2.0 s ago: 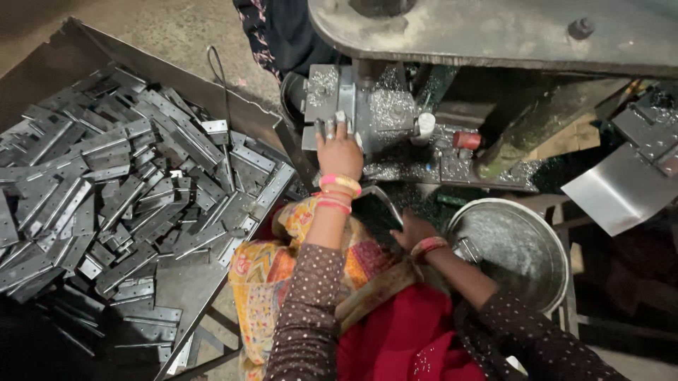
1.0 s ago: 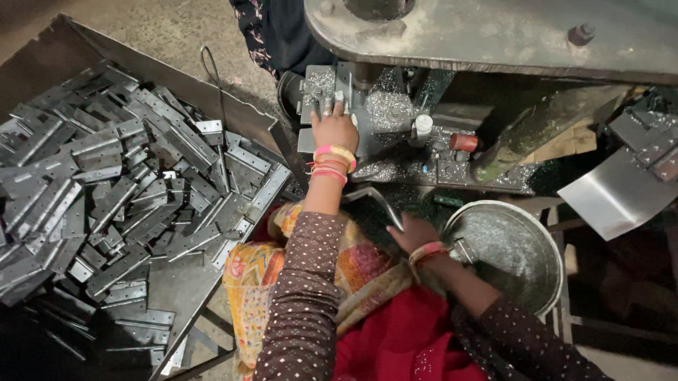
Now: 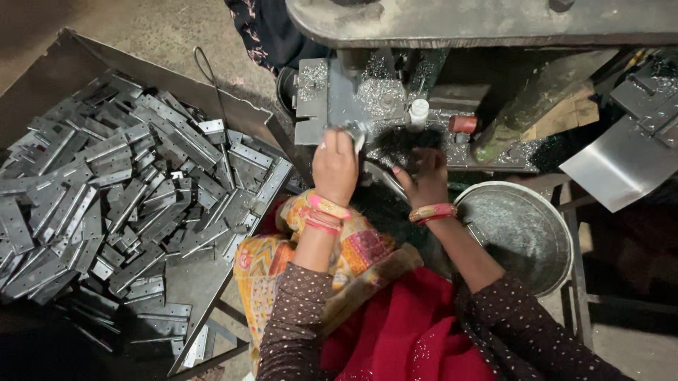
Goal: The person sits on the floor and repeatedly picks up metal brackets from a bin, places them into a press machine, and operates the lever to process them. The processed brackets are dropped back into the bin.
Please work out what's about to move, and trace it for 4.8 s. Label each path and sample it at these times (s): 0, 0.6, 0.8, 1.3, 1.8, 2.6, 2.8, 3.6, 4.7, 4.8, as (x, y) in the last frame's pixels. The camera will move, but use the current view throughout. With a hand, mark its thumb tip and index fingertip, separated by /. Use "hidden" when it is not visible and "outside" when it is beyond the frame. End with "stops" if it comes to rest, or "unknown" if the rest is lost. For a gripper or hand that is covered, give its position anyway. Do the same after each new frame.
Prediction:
bent steel lever handle: (386, 180) (386, 180) (386, 180) (384, 190) (386, 190) (385, 183) (385, 180) (404, 173) (387, 177) (385, 178)
grey metal hinge bracket: (345, 116) (338, 114) (348, 117) (347, 112) (346, 95) (347, 90) (344, 81) (343, 75) stops
left hand: (351, 144)/(349, 138) (347, 148)/(328, 134) (358, 147)/(347, 137) (351, 147)/(343, 136) (350, 130)/(344, 121) (351, 126)/(349, 125) (348, 111)/(346, 112) (249, 164)/(231, 159) (333, 168)/(322, 146) (338, 163)/(323, 142)
right hand: (396, 169)/(417, 149) (393, 177)/(412, 157) (393, 177)/(411, 157) (386, 219)/(397, 198) (389, 214)/(403, 206) (388, 210)/(405, 197) (387, 208)/(404, 195) (414, 198)/(431, 181) (393, 204)/(412, 191) (392, 203)/(410, 191)

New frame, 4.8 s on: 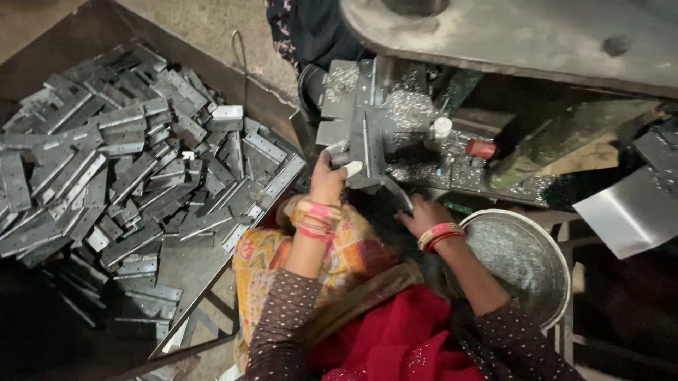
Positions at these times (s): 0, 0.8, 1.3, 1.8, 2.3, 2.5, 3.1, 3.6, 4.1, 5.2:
grey metal hinge bracket: (367, 146) (371, 133) (371, 133) (372, 127) (370, 123) (370, 123) (369, 113) (369, 111) (372, 99) (371, 91)
left hand: (352, 168)/(339, 145) (370, 171)/(371, 163) (375, 163)/(367, 156) (374, 158)/(367, 150) (364, 148)/(360, 146) (368, 149)/(362, 144) (367, 143)/(360, 142) (368, 148)/(361, 146) (375, 127)/(372, 125) (367, 116)/(366, 119)
right hand: (398, 216)/(417, 207) (392, 218)/(412, 210) (393, 219)/(412, 209) (394, 218)/(413, 207) (394, 228)/(407, 215) (392, 226)/(409, 204) (392, 226)/(407, 210) (392, 231)/(406, 219) stops

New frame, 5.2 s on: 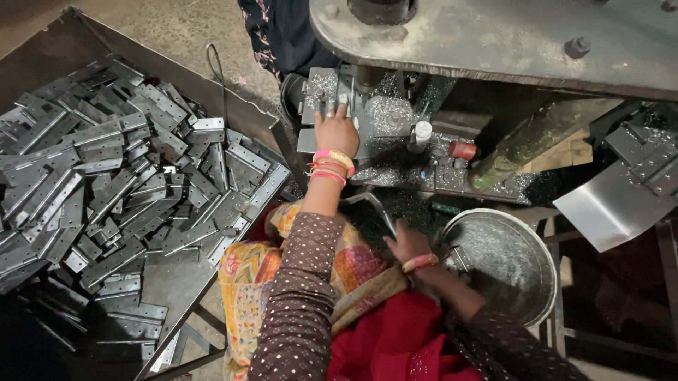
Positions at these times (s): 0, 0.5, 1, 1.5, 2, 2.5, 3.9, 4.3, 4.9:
bent steel lever handle: (378, 206) (381, 195) (381, 195) (381, 195) (381, 195) (380, 204) (381, 206) (381, 206) (391, 187)
grey metal hinge bracket: (352, 97) (352, 124) (357, 117) (345, 121) (348, 134) (352, 127) (355, 104) (353, 93) (352, 88)
left hand: (350, 122)/(348, 124) (360, 158)/(353, 160) (359, 156)/(353, 147) (336, 134)/(323, 122) (344, 168)/(325, 154) (357, 145)/(344, 136) (360, 141)/(357, 144) (356, 122)/(352, 127) (270, 174)/(263, 169)
right hand: (381, 232)/(397, 220) (386, 195)/(406, 176) (396, 189)/(431, 169) (395, 191)/(423, 172) (397, 193)/(422, 174) (381, 221)/(406, 199) (383, 237)/(397, 220) (383, 230)/(399, 217) (406, 215)/(424, 204)

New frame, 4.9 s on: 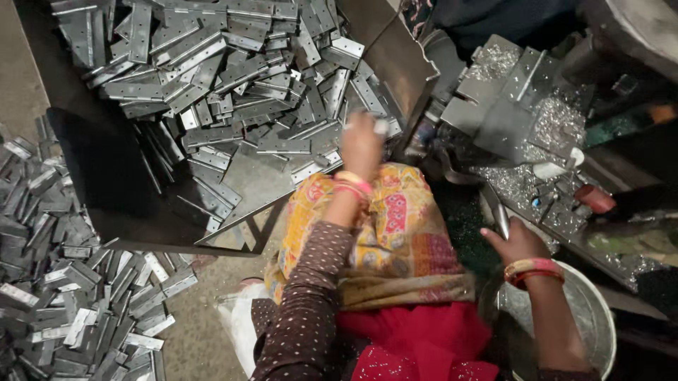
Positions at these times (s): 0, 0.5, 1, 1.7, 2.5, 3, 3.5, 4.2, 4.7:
bent steel lever handle: (490, 197) (500, 211) (481, 203) (469, 198) (462, 206) (460, 208) (461, 210) (461, 209) (479, 201)
grey metal hinge bracket: hidden hidden (316, 134) (478, 118) (480, 115) (484, 106) (497, 95) (496, 86) (467, 155)
left hand: (382, 124)/(377, 116) (317, 116)/(292, 112) (310, 125)/(304, 115) (478, 157)/(483, 144) (464, 146)/(460, 139) (470, 140)/(464, 134) (491, 135)/(482, 130) (493, 111)/(485, 112) (462, 175)/(469, 161)
right hand: (485, 230)/(507, 229) (492, 243)/(517, 243) (470, 232)/(493, 228) (455, 224)/(478, 224) (445, 233)/(468, 225) (448, 238)/(465, 236) (449, 238)/(469, 233) (447, 236)/(470, 231) (486, 202)/(523, 195)

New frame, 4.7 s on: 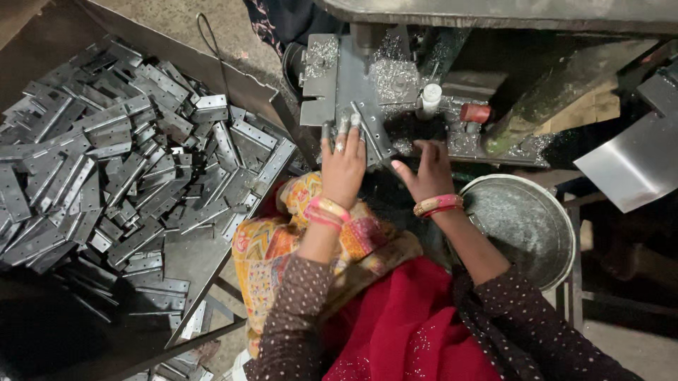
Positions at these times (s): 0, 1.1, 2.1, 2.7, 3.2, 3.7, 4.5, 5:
bent steel lever handle: (390, 166) (389, 164) (390, 175) (391, 173) (395, 178) (412, 151) (421, 162) (393, 161)
grey metal hinge bracket: (364, 133) (357, 97) (356, 83) (358, 72) (356, 61) (354, 54) stops
grey metal hinge bracket: hidden hidden hidden hidden hidden hidden (146, 180) (340, 98)
left hand: (361, 155)/(359, 140) (366, 122)/(355, 117) (364, 126)/(357, 119) (369, 111)/(363, 112) (360, 101)/(361, 100) (211, 162)/(203, 146) (166, 178)/(167, 173) (319, 106)/(322, 96)
right hand: (395, 165)/(419, 142) (392, 181)/(412, 154) (392, 207)/(411, 186) (392, 205)/(408, 184) (395, 205)/(410, 193) (426, 187)/(445, 172) (425, 187)/(438, 172) (402, 195)/(419, 180)

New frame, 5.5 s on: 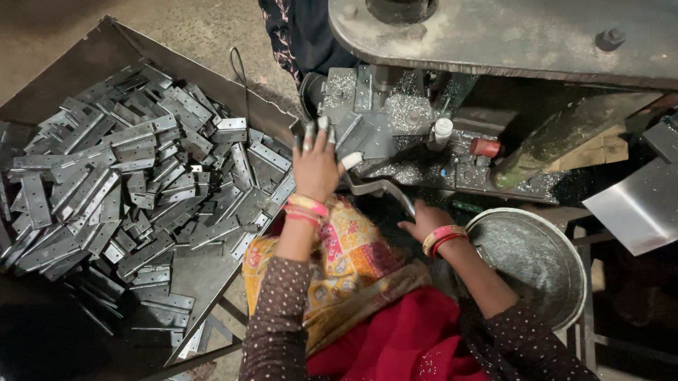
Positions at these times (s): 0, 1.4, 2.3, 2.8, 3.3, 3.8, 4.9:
grey metal hinge bracket: (347, 134) (374, 122) (376, 106) (374, 99) (371, 95) (376, 153) (362, 134)
left hand: (345, 163)/(331, 139) (375, 151)/(367, 141) (379, 138)/(374, 138) (374, 132)/(371, 128) (369, 122)/(367, 123) (375, 177)/(374, 165) (368, 161)/(358, 153)
right hand: (402, 225)/(420, 212) (403, 233)/(419, 224) (404, 222)/(422, 209) (405, 224)/(423, 211) (402, 232)/(420, 220) (412, 189)/(437, 171) (409, 197)/(428, 179)

